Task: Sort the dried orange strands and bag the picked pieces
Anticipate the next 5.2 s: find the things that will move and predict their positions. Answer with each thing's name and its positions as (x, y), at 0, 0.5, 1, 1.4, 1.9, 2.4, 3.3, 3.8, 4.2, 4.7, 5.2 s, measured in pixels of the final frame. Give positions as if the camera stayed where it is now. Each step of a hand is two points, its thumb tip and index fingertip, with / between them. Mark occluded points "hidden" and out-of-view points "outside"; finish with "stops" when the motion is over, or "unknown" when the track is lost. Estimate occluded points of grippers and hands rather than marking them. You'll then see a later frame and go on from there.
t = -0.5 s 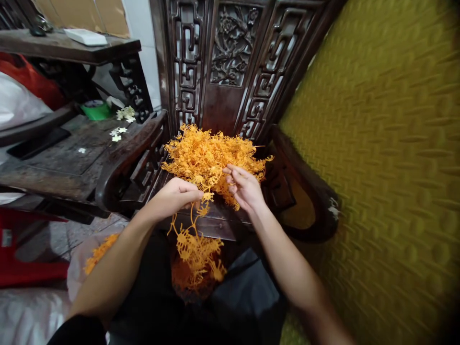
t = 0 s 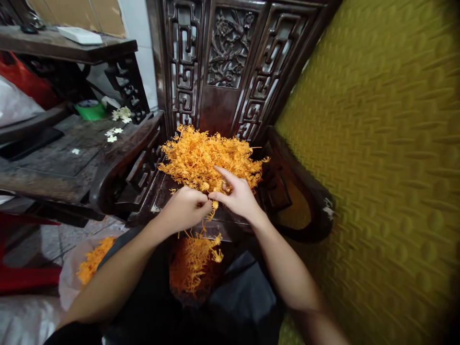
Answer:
orange branched sprig: (205, 225) (202, 227) (205, 222) (219, 260) (213, 247) (221, 220) (193, 182) (191, 187) (176, 179) (153, 175) (145, 167)
handful of small orange pieces: hidden hidden hidden hidden hidden (265, 177) (259, 187) (237, 199) (252, 188) hidden hidden
left hand: (210, 203)/(197, 214) (202, 201)/(190, 213) (207, 201)/(195, 215) (226, 206)/(221, 221) (215, 191)/(212, 207) (208, 183)/(203, 199) (200, 168)/(192, 177) (201, 178)/(185, 178) (195, 178)/(176, 177) (174, 165)/(154, 172) (176, 161)/(158, 170)
right hand: (212, 193)/(214, 169) (233, 180)/(229, 180) (235, 181)/(231, 173) (228, 192)/(215, 187) (248, 164)/(245, 173) (252, 170)/(255, 181) (257, 172)/(254, 170) (229, 192)/(229, 197) (238, 182)/(240, 178) (233, 186)/(229, 182) (233, 185)/(241, 191)

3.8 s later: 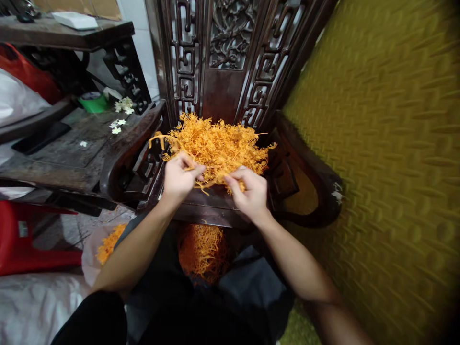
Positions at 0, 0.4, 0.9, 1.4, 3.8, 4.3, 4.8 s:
orange branched sprig: (195, 172) (180, 165) (158, 162) (149, 153) hidden hidden hidden
handful of small orange pieces: (241, 184) (258, 173) hidden hidden hidden (54, 263) (107, 252)
left hand: (205, 164)/(189, 164) (199, 164)/(181, 163) (177, 150)/(159, 158) (179, 147)/(161, 156) unknown
right hand: (233, 176)/(233, 181) (243, 167)/(245, 163) (238, 172)/(234, 168) (238, 171)/(246, 177) unknown

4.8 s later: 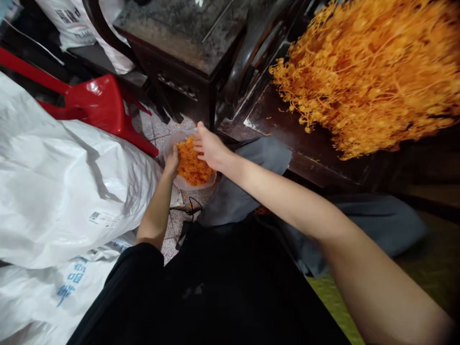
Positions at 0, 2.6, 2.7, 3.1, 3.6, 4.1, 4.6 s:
orange branched sprig: hidden hidden hidden hidden (438, 67) outside (425, 128)
left hand: (175, 143)/(183, 148) (354, 36)/outside (352, 13)/outside (334, 51)/(355, 32) outside outside/(421, 131) outside/(415, 130)

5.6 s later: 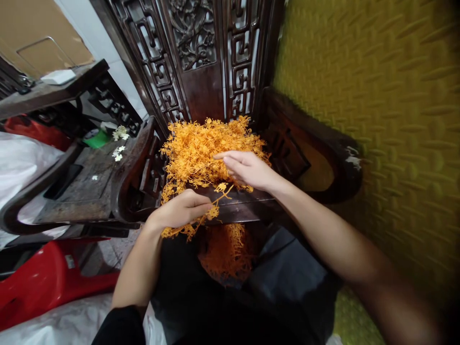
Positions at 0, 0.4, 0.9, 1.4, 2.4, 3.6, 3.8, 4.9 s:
orange branched sprig: (201, 209) (204, 209) (204, 175) (200, 178) (204, 158) (224, 202) (218, 235) (214, 204)
left hand: (215, 207)/(198, 219) (220, 200)/(207, 214) (212, 166)/(210, 178) (191, 156)/(198, 156) (148, 158)/(152, 163) (192, 160)/(203, 176) (187, 154)/(203, 165) (183, 153)/(190, 181)
right hand: (226, 156)/(228, 170) (244, 131)/(251, 153) (216, 156)/(217, 169) (226, 155)/(227, 161) (280, 117)/(275, 132) (241, 125)/(245, 143) (204, 173)/(204, 177) (200, 180)/(193, 172)

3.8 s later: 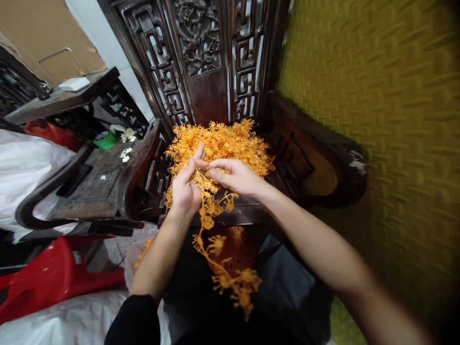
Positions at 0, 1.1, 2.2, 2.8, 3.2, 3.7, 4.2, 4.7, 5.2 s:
orange branched sprig: (219, 235) (216, 205) (211, 191) (209, 203) (200, 193) (200, 190) (198, 190) (198, 195) (192, 186)
handful of small orange pieces: hidden hidden (267, 146) (281, 141) (294, 136) hidden hidden hidden hidden
left hand: (191, 156)/(206, 167) (187, 155)/(193, 182) (169, 158)/(170, 180) (180, 165)/(180, 179) (168, 164)/(167, 178) (169, 160)/(169, 177) (172, 157)/(174, 174) (174, 159)/(174, 175) (158, 160)/(160, 174)
right hand: (206, 175)/(207, 178) (203, 181)/(196, 173) (257, 135)/(251, 142) (206, 192)/(204, 183) (280, 131)/(272, 142) (236, 154)/(234, 147) (207, 188)/(204, 187) (206, 190)/(205, 189) unknown

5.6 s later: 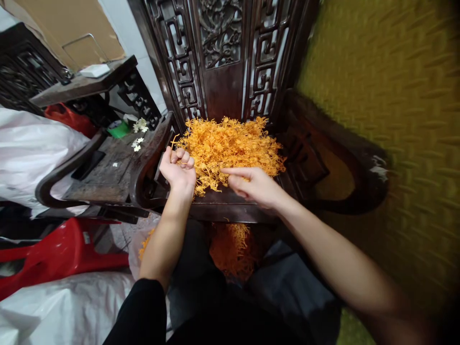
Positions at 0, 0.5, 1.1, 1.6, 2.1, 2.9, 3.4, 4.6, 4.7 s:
orange branched sprig: (203, 177) (180, 174) (197, 181) (178, 175) (190, 179) (185, 179) (208, 176) (191, 178) (199, 173)
handful of small orange pieces: hidden (249, 178) (210, 191) (228, 217) (226, 191) (235, 187) (242, 184) (291, 149) (269, 157)
left hand: (172, 146)/(173, 162) (145, 150)/(149, 164) (177, 146)/(176, 163) (139, 150)/(145, 163) (148, 148)/(156, 164) (132, 140)/(140, 166) (206, 158)/(213, 160) (196, 149)/(191, 159) (201, 150)/(197, 160)
right hand: (224, 179)/(220, 172) (238, 174)/(247, 182) (201, 190)/(194, 181) (220, 210)/(232, 222) (210, 192)/(211, 187) (217, 185)/(209, 176) (223, 176)/(230, 187) (284, 133)/(287, 142) (259, 148)/(263, 149)

